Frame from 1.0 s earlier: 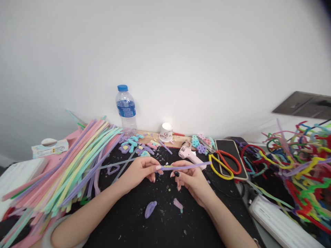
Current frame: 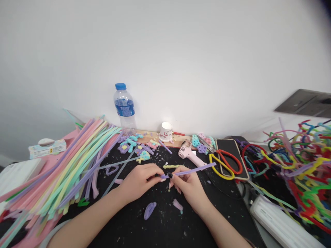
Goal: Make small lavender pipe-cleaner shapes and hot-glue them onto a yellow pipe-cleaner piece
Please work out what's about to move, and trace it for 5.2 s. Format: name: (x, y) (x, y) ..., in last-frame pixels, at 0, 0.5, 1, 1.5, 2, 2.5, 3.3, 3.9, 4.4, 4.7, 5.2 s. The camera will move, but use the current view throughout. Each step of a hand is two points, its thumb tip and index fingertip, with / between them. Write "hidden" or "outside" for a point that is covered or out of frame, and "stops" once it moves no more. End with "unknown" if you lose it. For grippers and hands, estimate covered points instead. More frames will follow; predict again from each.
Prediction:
lavender pipe cleaner: (190, 171) (188, 169) (191, 169) (190, 170) (175, 153) (168, 141) (159, 131) (159, 130) (160, 130) (162, 133) (160, 131)
red and yellow scissors: (218, 158) (218, 158) (218, 158) (218, 158) (218, 158) (215, 156) (189, 163) (174, 175) stops
left hand: (162, 178)/(165, 178) (164, 179)/(167, 178) (163, 175)/(163, 178) (162, 177)/(163, 178) (158, 162)/(158, 166) (154, 156)/(154, 156) (148, 152)/(148, 151) (150, 154)/(148, 154) (152, 156)/(148, 158) (152, 156)/(149, 157) (153, 156)/(151, 158)
right hand: (170, 173)/(174, 180) (170, 173)/(173, 179) (171, 172)/(174, 178) (169, 175)/(172, 179) (196, 160)/(192, 155) (220, 161)/(224, 152) (188, 166)/(197, 170) (170, 180)/(179, 176) (168, 180)/(177, 178) stops

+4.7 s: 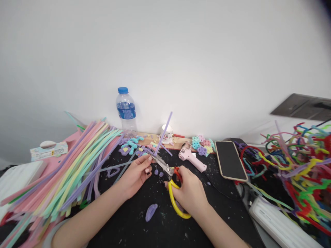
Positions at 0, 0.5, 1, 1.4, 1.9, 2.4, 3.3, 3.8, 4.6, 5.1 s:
lavender pipe cleaner: (163, 135) (161, 133) (159, 144) stops
small folded lavender pipe-cleaner piece: hidden hidden (154, 156) (156, 158) (157, 159) (153, 156) (164, 177) stops
red and yellow scissors: (173, 176) (173, 177) (174, 176) (199, 159) (213, 156) (213, 158) (217, 160) stops
left hand: (154, 158)/(150, 159) (154, 158)/(152, 160) (154, 157)/(153, 158) (156, 159)/(156, 159) (156, 161)/(156, 161) (153, 157)/(153, 157) (165, 175)/(164, 182) (151, 154)/(154, 155) stops
right hand: (169, 182)/(178, 180) (168, 181)/(177, 181) (169, 177)/(178, 180) (198, 162)/(202, 158) (217, 160)/(218, 152) (216, 159)/(217, 151) (170, 180)/(166, 179) (172, 180)/(165, 178) (171, 167)/(169, 158) (173, 163)/(169, 156)

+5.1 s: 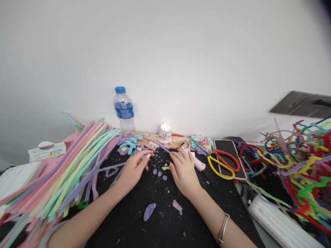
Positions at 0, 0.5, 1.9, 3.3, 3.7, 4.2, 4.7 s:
lavender pipe cleaner: (157, 143) (156, 143) (166, 165) (174, 171) (175, 171) (175, 169) (174, 169)
left hand: (150, 155)/(154, 153) (150, 155)/(154, 152) (156, 165)/(157, 169) (160, 175)/(162, 179) (163, 181)/(163, 190) (162, 179)/(162, 180) (160, 175)/(160, 178)
right hand: (172, 163)/(168, 156) (168, 160)/(166, 155) (179, 165)/(175, 164) (169, 169)/(170, 182) (167, 172)/(170, 184) (169, 169)/(172, 181) (168, 167)/(166, 182)

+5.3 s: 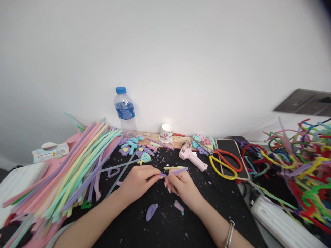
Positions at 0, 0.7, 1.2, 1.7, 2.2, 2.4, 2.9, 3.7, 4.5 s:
lavender pipe cleaner: (175, 172) (175, 172) (176, 173) (175, 172) (175, 170) (165, 175) (153, 171) stops
pink hot glue gun: (190, 155) (190, 155) (190, 155) (190, 155) (190, 155) (190, 155) (190, 155) (191, 155) (182, 162)
left hand: (160, 175)/(161, 177) (161, 178)/(164, 180) (161, 178)/(165, 183) (161, 176)/(164, 180) (164, 175)/(166, 173) (165, 172)/(165, 177) (156, 160)/(155, 168) (159, 165)/(161, 174) (162, 168)/(160, 179)
right hand: (167, 172)/(165, 187) (166, 173)/(166, 188) (168, 171)/(167, 187) (168, 171)/(168, 185) (175, 169)/(174, 180) (167, 180)/(166, 186) (180, 168)/(176, 162) (185, 162)/(184, 160) (179, 169)/(184, 175)

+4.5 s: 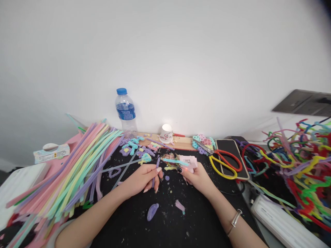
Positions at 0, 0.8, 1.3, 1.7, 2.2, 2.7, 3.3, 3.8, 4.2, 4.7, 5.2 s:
right hand: (180, 169)/(185, 174) (178, 170)/(178, 172) (178, 172)/(180, 175) (179, 170)/(183, 175) (179, 170)/(182, 175) (180, 170)/(187, 178) stops

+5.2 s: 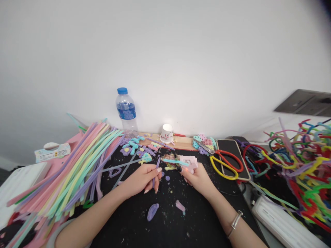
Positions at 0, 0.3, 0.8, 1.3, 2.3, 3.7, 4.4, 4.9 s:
lavender pipe cleaner: (156, 172) (156, 172) (156, 172) (158, 173) (161, 183) stops
pink hot glue gun: (183, 162) (184, 161) (188, 158) (191, 152) stops
left hand: (164, 168)/(160, 179) (164, 168)/(160, 180) (164, 168)/(161, 180) (165, 171)/(169, 180) (168, 180)/(172, 194) (168, 179)/(167, 188) stops
right hand: (180, 169)/(187, 179) (181, 169)/(188, 179) (185, 163)/(184, 164) (195, 160)/(196, 149) (172, 174)/(166, 173) (171, 173)/(172, 177) (174, 175)/(172, 179) (174, 177)/(170, 180)

